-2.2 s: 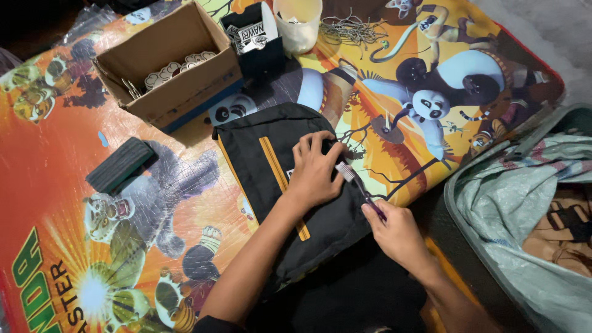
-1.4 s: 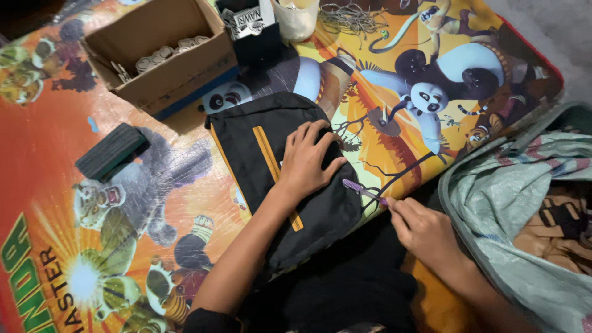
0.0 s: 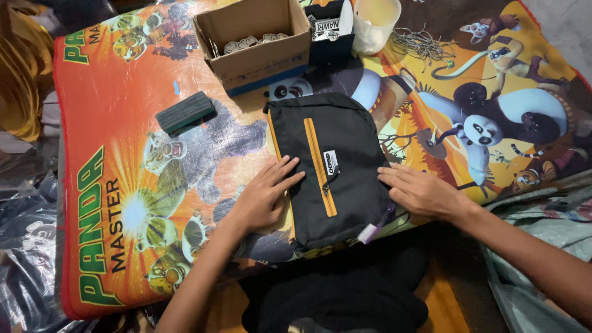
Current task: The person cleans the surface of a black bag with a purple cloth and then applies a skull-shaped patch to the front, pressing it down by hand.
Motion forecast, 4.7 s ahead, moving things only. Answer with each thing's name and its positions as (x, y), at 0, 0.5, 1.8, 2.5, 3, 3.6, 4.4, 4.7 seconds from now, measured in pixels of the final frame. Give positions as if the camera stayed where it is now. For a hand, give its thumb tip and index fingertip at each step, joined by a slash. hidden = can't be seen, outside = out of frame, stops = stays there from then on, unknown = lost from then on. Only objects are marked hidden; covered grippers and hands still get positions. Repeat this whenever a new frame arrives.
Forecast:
black pouch with orange zippers: (328, 170) (337, 157) (329, 165) stops
purple toothbrush: (384, 216) (468, 162) (318, 102) (309, 112) (308, 121) (307, 111) (317, 110) (318, 101)
left hand: (282, 197)/(303, 174) (294, 204)/(303, 172) (289, 148)/(272, 145) (286, 135)/(274, 137) (270, 131)/(270, 142) (271, 133)/(270, 141) stops
right hand: (391, 193)/(392, 192) (406, 140)/(421, 171) (322, 108)/(340, 107) (323, 114)/(326, 110) (318, 118)/(328, 126) (324, 114)/(322, 114) (338, 113)/(337, 111) (339, 109)/(336, 109)

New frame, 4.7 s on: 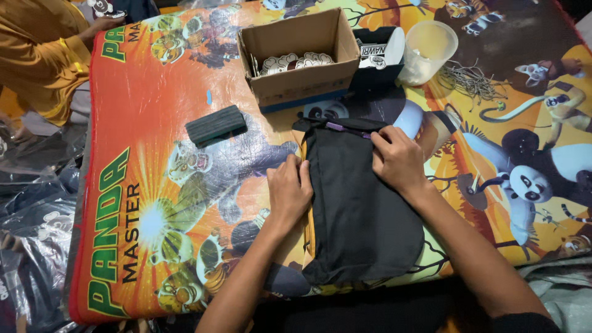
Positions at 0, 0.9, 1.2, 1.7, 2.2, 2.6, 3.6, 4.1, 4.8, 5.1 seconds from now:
purple toothbrush: (356, 132) (359, 135) (397, 131) (399, 134) (387, 133) (391, 149) (430, 213) (417, 276) (400, 266) (389, 270)
left hand: (308, 163)/(302, 168) (377, 203)/(389, 179) (375, 204)/(387, 183) (376, 207)/(388, 187) (376, 209)/(388, 189) (377, 209)/(388, 188) (377, 211)/(388, 190) (378, 212)/(394, 192) stops
right hand: (377, 144)/(375, 144) (379, 142)/(378, 142) (417, 141)/(412, 132) (413, 147)/(410, 135) (412, 147)/(412, 142) (415, 168)/(414, 156) (462, 237)/(457, 228) (452, 299)/(439, 285) (427, 271)/(418, 263) (423, 281)/(411, 275)

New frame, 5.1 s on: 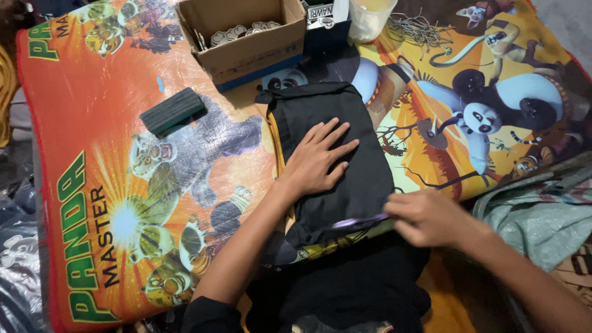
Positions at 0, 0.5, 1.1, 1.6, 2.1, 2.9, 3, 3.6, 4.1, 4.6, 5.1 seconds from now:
purple toothbrush: (367, 219) (366, 228) (319, 147) (317, 156) (323, 186) (326, 168) (319, 131) (307, 120) (303, 127) (327, 121) (362, 225)
left hand: (346, 166)/(359, 143) (345, 167)/(358, 145) (305, 181)/(283, 178) (295, 179)/(284, 185) (284, 177)/(275, 180) (287, 179)/(276, 174) (288, 171)/(274, 166) (269, 144)/(267, 147) (269, 146)/(267, 150) (277, 146)/(267, 134) (314, 170)/(323, 148)
right hand: (399, 222)/(387, 220) (394, 236)/(386, 230) (341, 151)/(339, 146) (338, 155)/(336, 154) (340, 178)/(350, 184) (345, 156)/(351, 159) (341, 127)/(345, 128) (327, 117)/(331, 124) (321, 124)/(327, 129) (348, 127)/(350, 122) (389, 225)/(388, 224)

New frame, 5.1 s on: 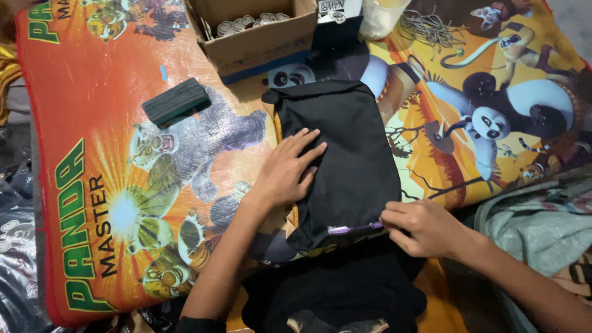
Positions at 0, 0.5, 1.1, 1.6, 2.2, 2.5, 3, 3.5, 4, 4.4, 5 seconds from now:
black pouch with orange zippers: (336, 165) (333, 166) (334, 170) (332, 168) (331, 165) (328, 164) (323, 163) (323, 163) (328, 165) stops
purple toothbrush: (362, 228) (415, 203) (375, 111) (427, 191) (345, 199) (341, 210) (383, 177) (385, 159) (398, 153) (384, 159) (382, 159)
left hand: (316, 170)/(326, 147) (345, 193)/(330, 143) (343, 197)/(343, 154) (370, 134)/(352, 125) (361, 100)/(348, 114) (345, 101)/(341, 100) (340, 101)/(336, 96) (339, 99)/(336, 97) (345, 101)/(338, 96) (346, 100)/(351, 81) (344, 100)/(349, 86)
right hand: (390, 228)/(388, 227) (448, 206)/(445, 203) (391, 126)/(390, 122) (410, 212)/(423, 210) (366, 210)/(365, 202) (357, 215)/(359, 206) (384, 193)/(383, 200) (380, 178)/(381, 182) (383, 175)/(391, 176) (397, 179)/(398, 172) (395, 172)/(394, 174)

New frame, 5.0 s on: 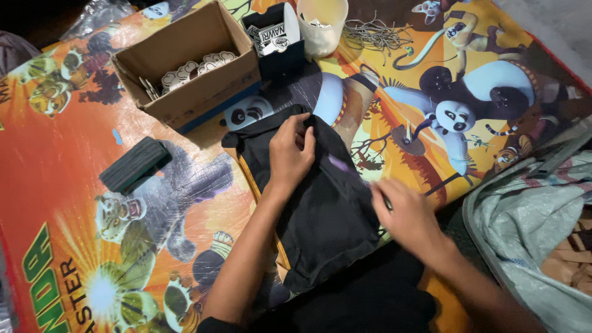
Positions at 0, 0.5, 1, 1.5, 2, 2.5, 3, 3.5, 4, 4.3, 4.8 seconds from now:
black pouch with orange zippers: (307, 196) (308, 195) (307, 198) (307, 197) (308, 193) (314, 190) (309, 197) (303, 194) (279, 209) (279, 219) (282, 216)
purple toothbrush: (359, 179) (429, 222) (373, 185) (314, 191) (287, 166) (329, 257) (249, 210) (241, 195) (287, 168) (307, 165) (275, 110)
left hand: (308, 129)/(309, 113) (330, 146)/(326, 119) (330, 157)/(339, 133) (284, 189)/(282, 159) (268, 184)/(267, 158) (261, 196)/(266, 158) (210, 194)/(211, 175) (184, 270)/(189, 254) (264, 249)/(267, 232) (308, 247)/(304, 218) (312, 244)/(306, 214)
right hand: (375, 191)/(374, 192) (425, 234)/(434, 228) (372, 206)/(389, 208) (339, 187)/(339, 177) (315, 165)/(314, 160) (353, 242)/(360, 238) (266, 222)/(285, 202) (273, 205)/(278, 194) (302, 189)/(309, 181) (331, 166)/(335, 166) (294, 114)/(287, 102)

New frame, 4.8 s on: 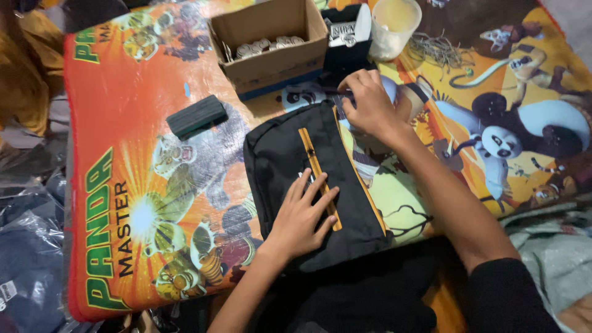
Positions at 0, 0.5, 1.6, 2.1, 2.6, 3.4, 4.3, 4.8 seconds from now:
left hand: (335, 219)/(337, 190) (362, 232)/(379, 217) (365, 223)/(365, 227) (359, 226)/(365, 223) (360, 223)/(365, 224) (360, 224)/(366, 220) (364, 228)/(381, 220) (343, 161)/(352, 144)
right hand: (344, 102)/(342, 90) (394, 224)/(396, 216) (379, 229)/(383, 226) (381, 232)/(379, 226) (376, 225)/(377, 223) (379, 228)/(385, 226) (394, 209)/(393, 207) (406, 135)/(408, 133)

